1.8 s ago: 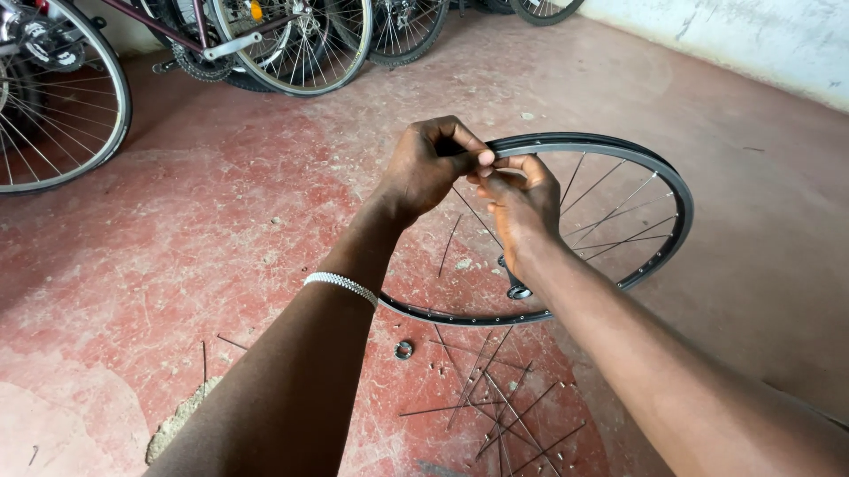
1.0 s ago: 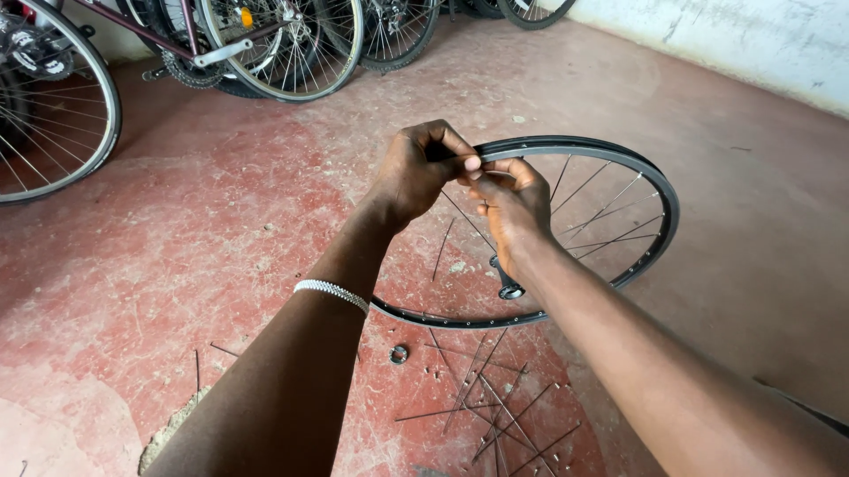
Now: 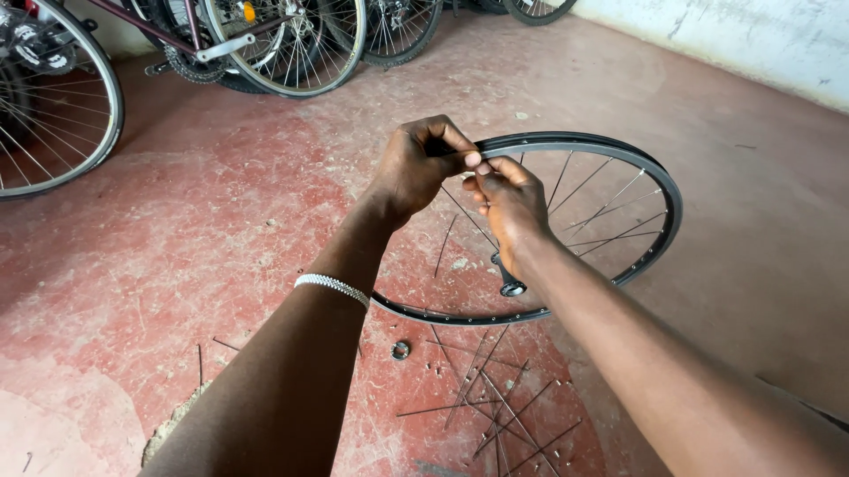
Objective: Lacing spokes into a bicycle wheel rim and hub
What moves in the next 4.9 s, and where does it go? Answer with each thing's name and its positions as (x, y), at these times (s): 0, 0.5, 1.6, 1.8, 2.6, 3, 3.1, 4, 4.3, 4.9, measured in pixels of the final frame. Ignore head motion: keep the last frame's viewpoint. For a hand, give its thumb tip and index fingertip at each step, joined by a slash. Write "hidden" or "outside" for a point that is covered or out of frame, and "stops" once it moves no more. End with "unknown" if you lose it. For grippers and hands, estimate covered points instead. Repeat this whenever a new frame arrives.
left hand: (483, 162)/(478, 153) (485, 160)/(485, 144) (482, 159)/(489, 144) (484, 162)/(490, 146) (485, 161)/(485, 146) (486, 161)/(485, 146) (485, 159)/(485, 146) (480, 148)/(491, 134) (480, 148)/(470, 147) (475, 147)/(463, 144)
right hand: (482, 167)/(472, 171) (475, 171)/(477, 165) (478, 173)/(467, 173) (477, 179)/(471, 173) (482, 168)/(476, 170) (474, 170)/(480, 168) (477, 168)/(481, 169) (471, 172)/(465, 164) (466, 173)/(460, 168) (460, 176)/(454, 173)

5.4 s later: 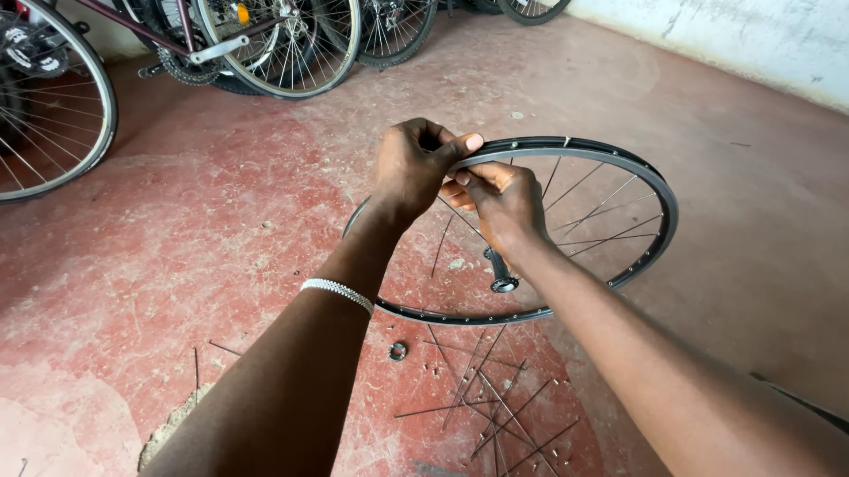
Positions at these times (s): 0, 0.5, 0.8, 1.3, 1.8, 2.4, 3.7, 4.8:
black bicycle wheel rim with hub: (509, 229) (510, 229) (512, 229) (513, 229) (513, 230) (508, 228) (506, 224) (493, 225)
left hand: (468, 147)/(456, 148) (474, 147)/(462, 150) (469, 152)/(472, 143) (476, 146)/(474, 140) (477, 134)/(468, 136) (482, 181)/(481, 174) (483, 159)/(485, 148) (489, 161)/(489, 154)
right hand: (458, 175)/(451, 173) (460, 174)/(453, 172) (463, 175)/(455, 173) (461, 176)/(455, 176) (462, 175)/(455, 175) (466, 178)/(457, 179) (486, 209)/(487, 222) (497, 245)/(498, 238)

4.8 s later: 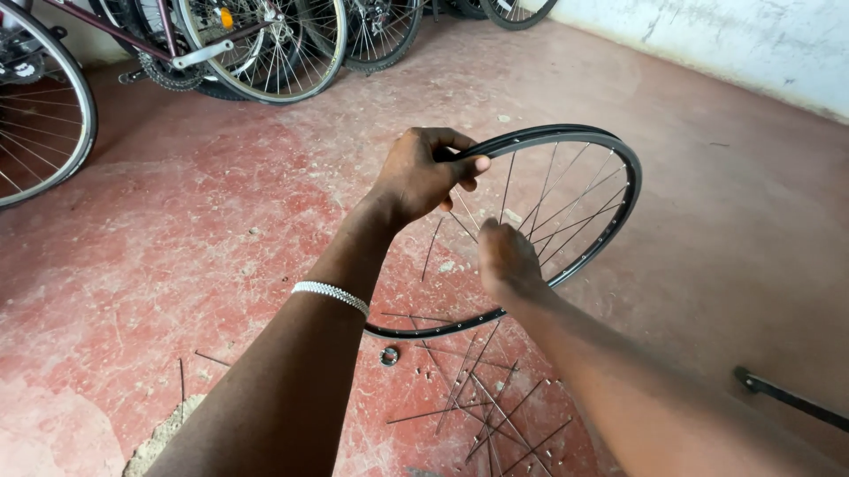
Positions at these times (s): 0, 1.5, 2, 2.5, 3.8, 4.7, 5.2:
black bicycle wheel rim with hub: (487, 231) (447, 212) (453, 220) (487, 230) (495, 233) stops
thin metal spoke: (466, 212) (528, 350) (458, 367) stops
thin metal spoke: (462, 225) (435, 207) (441, 215) (448, 214) (469, 231) stops
left hand: (483, 167)/(482, 161) (453, 159)/(436, 139) (461, 165)/(461, 152) (463, 168)/(468, 156) (490, 179)/(491, 154) stops
right hand: (491, 250)/(492, 243) (559, 382)/(563, 383) (486, 215)/(487, 180) (494, 172)/(502, 160) (439, 203)/(442, 195) stops

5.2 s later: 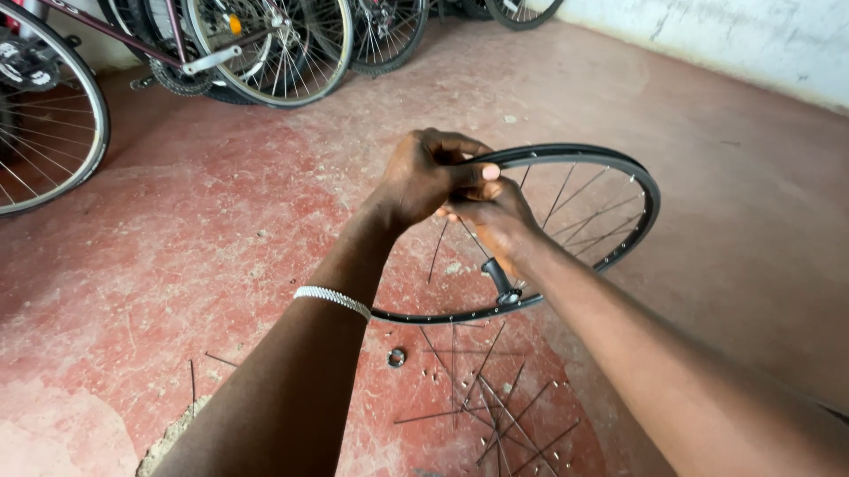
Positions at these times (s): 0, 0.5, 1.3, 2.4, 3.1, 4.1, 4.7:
black bicycle wheel rim with hub: (503, 233) (503, 234) (504, 235) (506, 231) (504, 233) (514, 229) (521, 234)
left hand: (495, 179)/(497, 157) (497, 181)/(497, 159) (498, 180)/(497, 160) (497, 178)/(496, 156) (499, 180)/(499, 158) (472, 167)/(453, 167) (470, 170)/(453, 176)
right hand: (444, 208)/(445, 197) (440, 208)/(442, 200) (439, 212)/(441, 199) (447, 203)/(443, 195) (438, 209)/(437, 193) (455, 188)/(451, 180) (453, 193)/(461, 179)

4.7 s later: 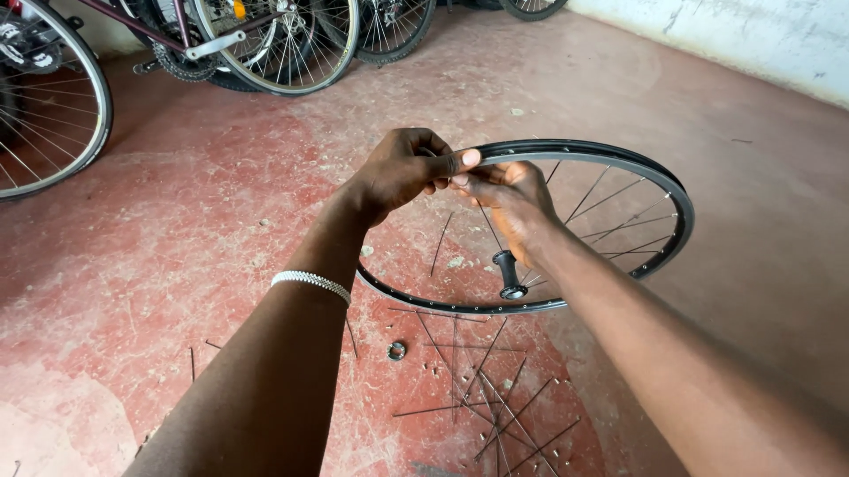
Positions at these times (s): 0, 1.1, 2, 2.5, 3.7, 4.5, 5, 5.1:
right hand: (453, 184)/(461, 170) (460, 183)/(465, 167) (457, 187)/(461, 172) (462, 180)/(460, 173) (461, 178)/(467, 169) (463, 180)/(465, 167) (466, 171)/(462, 172) (461, 177)/(464, 172)

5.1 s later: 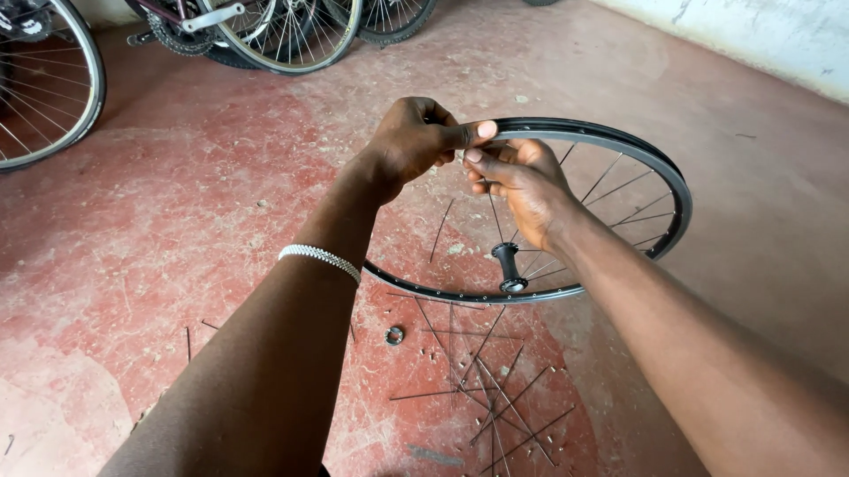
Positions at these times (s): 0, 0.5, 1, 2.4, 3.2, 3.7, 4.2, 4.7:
black bicycle wheel rim with hub: (520, 211) (522, 208) (521, 210) (517, 204) (507, 204) (500, 201) (517, 208) (510, 203)
thin metal spoke: (496, 215) (496, 213) (495, 213) hidden (475, 273) (474, 273) (477, 270) (461, 275)
left hand: (491, 133)/(459, 142) (490, 132)/(459, 140) (489, 134)/(459, 143) (462, 116)/(478, 110) (456, 136)/(463, 127) (457, 134)/(465, 124) (482, 137)/(496, 139) (466, 129)/(463, 107)
right hand: (470, 156)/(473, 152) (470, 155)/(470, 149) (471, 158)/(470, 145) (495, 129)/(481, 136) (496, 103)/(469, 135) (493, 105)/(467, 132) (496, 101)/(490, 125) (460, 161)/(447, 210)

